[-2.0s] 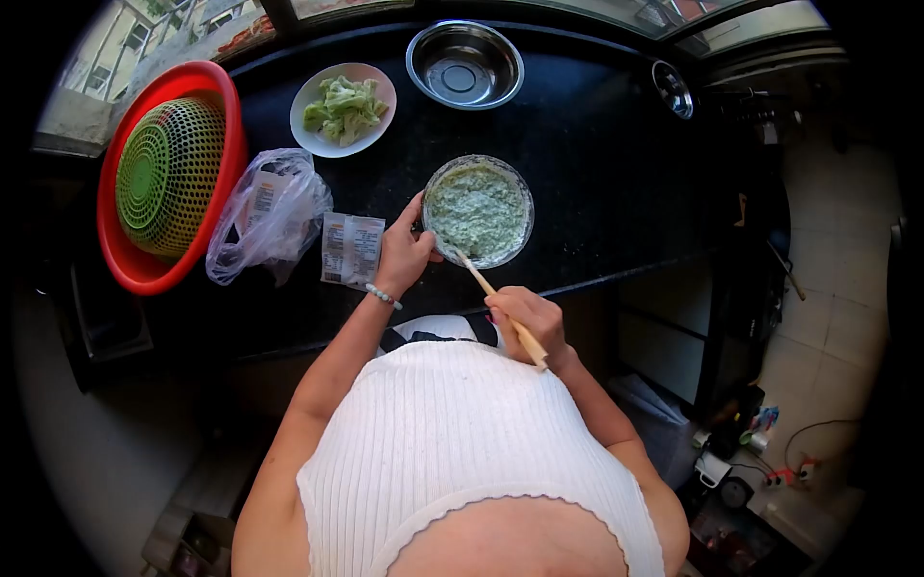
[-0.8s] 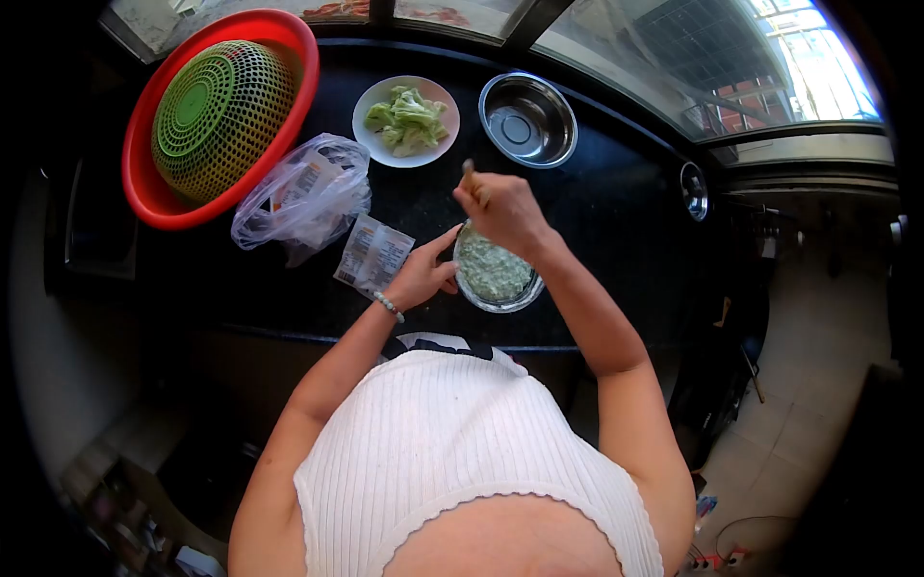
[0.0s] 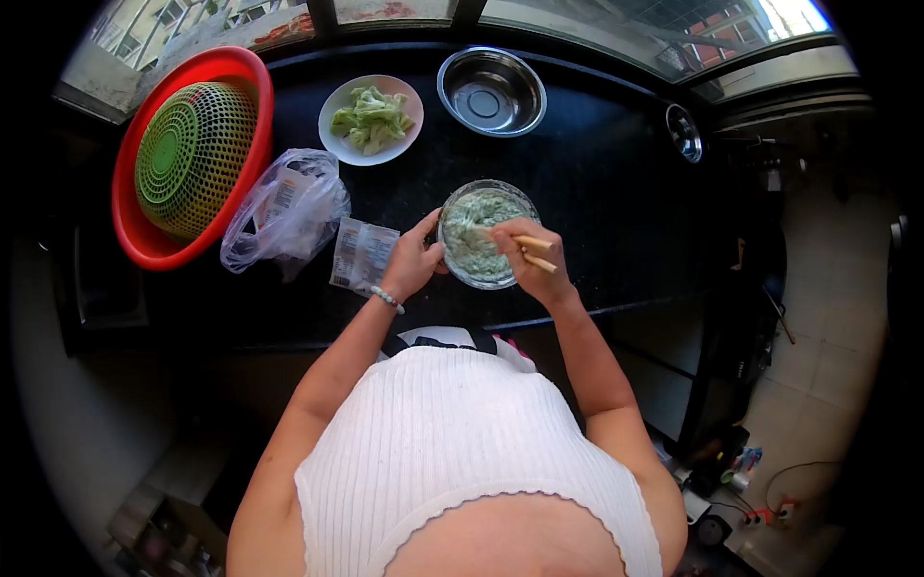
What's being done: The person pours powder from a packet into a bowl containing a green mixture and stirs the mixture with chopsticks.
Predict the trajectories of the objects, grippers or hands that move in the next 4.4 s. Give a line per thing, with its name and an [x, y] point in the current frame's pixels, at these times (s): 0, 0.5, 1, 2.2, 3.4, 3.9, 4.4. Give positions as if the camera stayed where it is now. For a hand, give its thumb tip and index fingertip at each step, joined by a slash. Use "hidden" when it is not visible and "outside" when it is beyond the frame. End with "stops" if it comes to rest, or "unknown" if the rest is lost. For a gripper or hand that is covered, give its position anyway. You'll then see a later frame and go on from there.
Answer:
pair of wooden chopsticks: [517, 244] [545, 226] [556, 253] [560, 266] [546, 290] stops
small printed powder packet: [364, 257] [364, 257] [364, 258] [390, 224] [473, 214] [493, 186] [498, 221]
left hand: [442, 244]/[444, 209] [443, 246]/[445, 209] [328, 261]/[328, 245] [357, 217]/[366, 220] [466, 235]/[463, 231] [488, 212]/[481, 206] [492, 240]/[486, 237]
right hand: [500, 230]/[498, 233] [532, 212]/[529, 217] [570, 234]/[556, 240] [574, 251]/[562, 254] [541, 280]/[539, 279] stops

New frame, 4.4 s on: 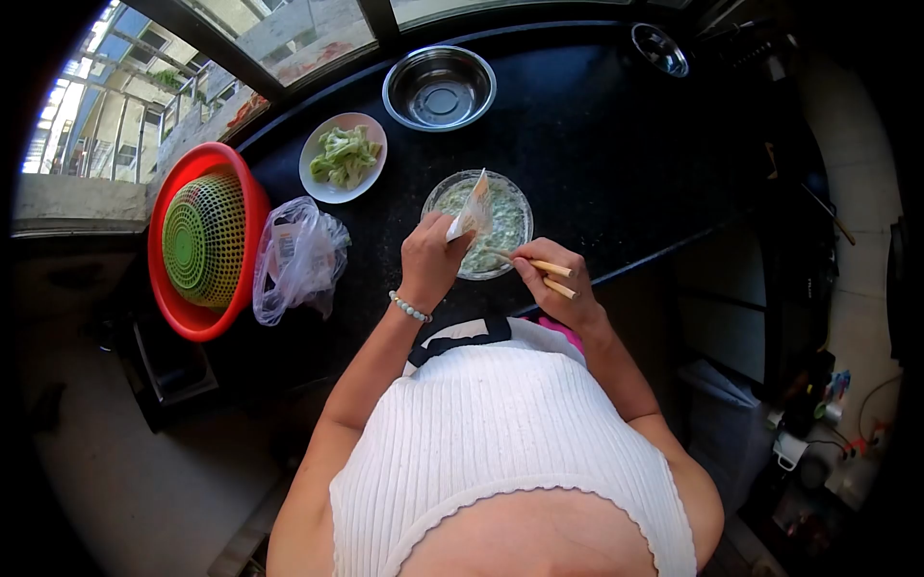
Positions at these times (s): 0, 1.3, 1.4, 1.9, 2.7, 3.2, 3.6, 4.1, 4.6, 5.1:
pair of wooden chopsticks: [527, 265] [517, 255] [542, 228] [516, 234] [524, 265] [514, 273] [513, 244] [492, 300] stops
small printed powder packet: [472, 209] [428, 197] [423, 197] [425, 190] [478, 198] [461, 181] [445, 185] [459, 180] [454, 181] [467, 179]
left hand: [465, 231]/[459, 229] [433, 222]/[430, 209] [428, 223]/[424, 209] [425, 210]/[421, 203] [453, 219]/[448, 213] [452, 211]/[439, 216] [433, 211]/[419, 218] [441, 206]/[434, 210] [443, 212]/[444, 206] [445, 217]/[448, 207]
right hand: [518, 260]/[518, 257] [505, 250]/[506, 249] [525, 218]/[526, 220] [501, 231]/[501, 229] [510, 261]/[509, 257] [502, 270]/[503, 264] [496, 236]/[497, 235] [480, 303]/[482, 292] [489, 217]/[487, 206] [497, 202]/[497, 197]

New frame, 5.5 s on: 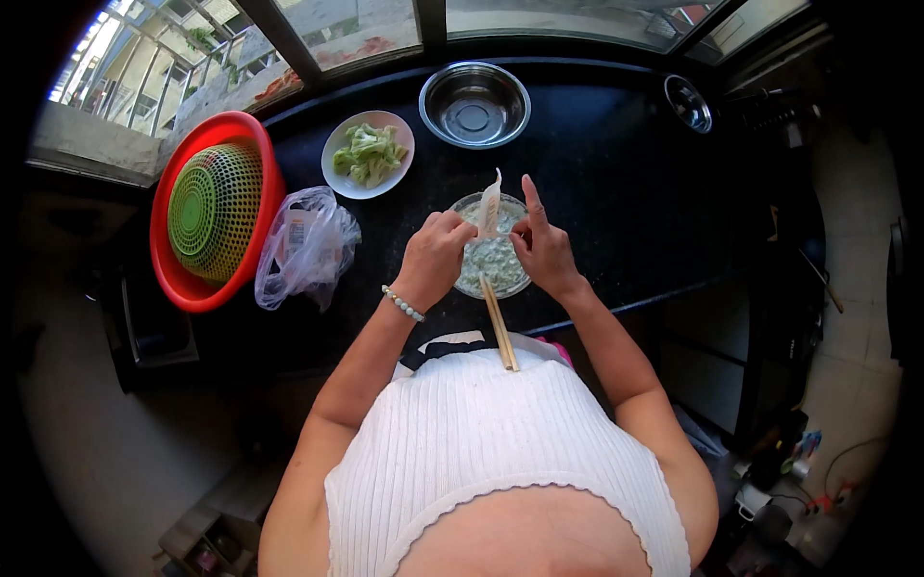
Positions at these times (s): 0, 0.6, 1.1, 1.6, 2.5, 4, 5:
small printed powder packet: [489, 206] [506, 229] [502, 228] [508, 228] [481, 202] [497, 215] [489, 207]
right hand: [514, 234]/[524, 182] [513, 237]/[532, 213] [529, 224]/[530, 225] [532, 223]/[532, 225] [502, 235]/[503, 229] [498, 245]/[505, 240] [509, 247]/[508, 235]

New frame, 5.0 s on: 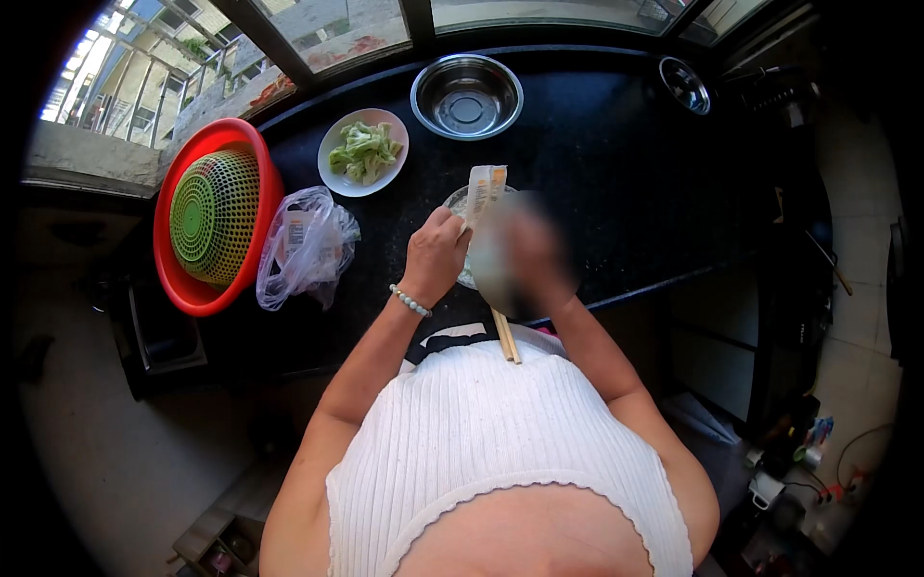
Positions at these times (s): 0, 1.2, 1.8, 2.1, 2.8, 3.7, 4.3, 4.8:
small printed powder packet: [484, 198] [474, 197] [449, 199] [448, 202] [473, 193] [493, 193] [475, 194] [410, 190]
left hand: [470, 232]/[457, 235] [460, 227]/[453, 223] [454, 233]/[449, 224] [458, 229]/[451, 225] [457, 227]/[454, 212] [464, 228]/[468, 213] [455, 226]/[452, 215] [399, 229]/[392, 227]

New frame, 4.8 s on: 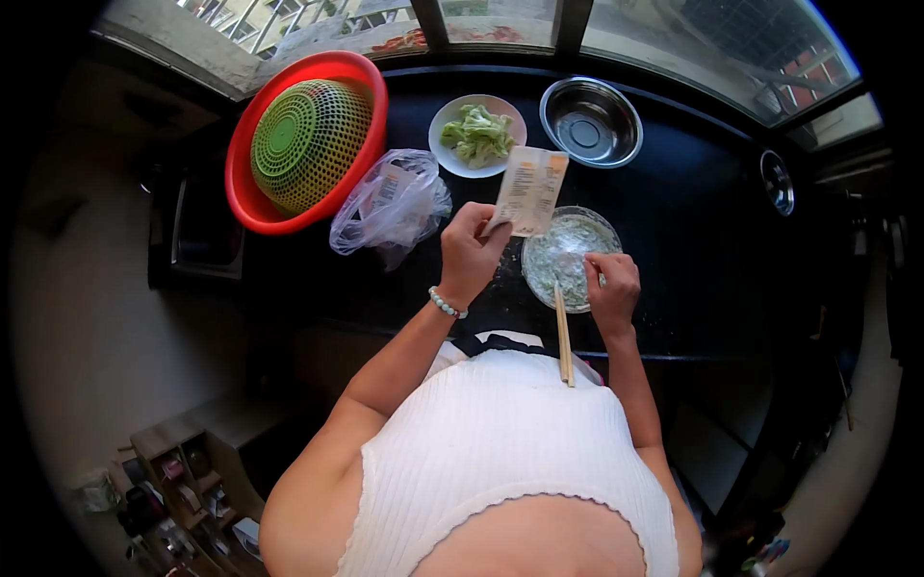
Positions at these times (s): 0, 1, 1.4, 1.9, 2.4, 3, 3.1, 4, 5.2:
pair of wooden chopsticks: [563, 333] [563, 333] [563, 333] [563, 333] [589, 317] [640, 298] [639, 294] [606, 276] [591, 263]
translucent plastic bag: [391, 206] [395, 231] [416, 235] [422, 227] [413, 205] [431, 221] [435, 221] [411, 209] [411, 209]
left hand: [505, 224]/[499, 219] [359, 227]/[363, 227] [385, 238]/[388, 235] [397, 230]/[391, 222] [391, 207]/[385, 199] [396, 214]/[405, 200] [395, 207]/[403, 199] [529, 270]/[530, 235] [518, 265]/[528, 233]
right hand: [594, 266]/[591, 258] [596, 267]/[595, 261] [594, 267]/[587, 260] [592, 278]/[586, 264] [564, 309]/[575, 305] [639, 279]/[628, 286] [640, 276]/[629, 281] [596, 255]/[597, 258] [573, 245]/[575, 248]

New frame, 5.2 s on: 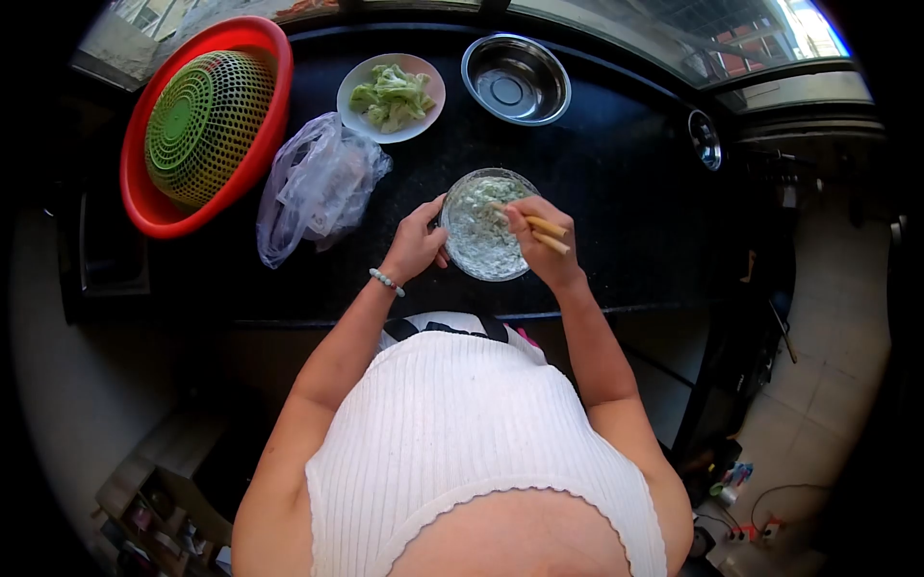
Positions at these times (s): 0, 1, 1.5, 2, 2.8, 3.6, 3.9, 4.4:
pair of wooden chopsticks: [528, 225] [528, 243] [535, 219] [560, 224] [537, 258] [537, 303] [537, 317] [584, 284]
right hand: [510, 208]/[511, 211] [505, 223]/[505, 228] [515, 206]/[517, 211] [536, 215]/[537, 223] [512, 251]/[515, 252] [521, 281]/[522, 284] [522, 303]/[524, 300] [583, 268]/[570, 271]

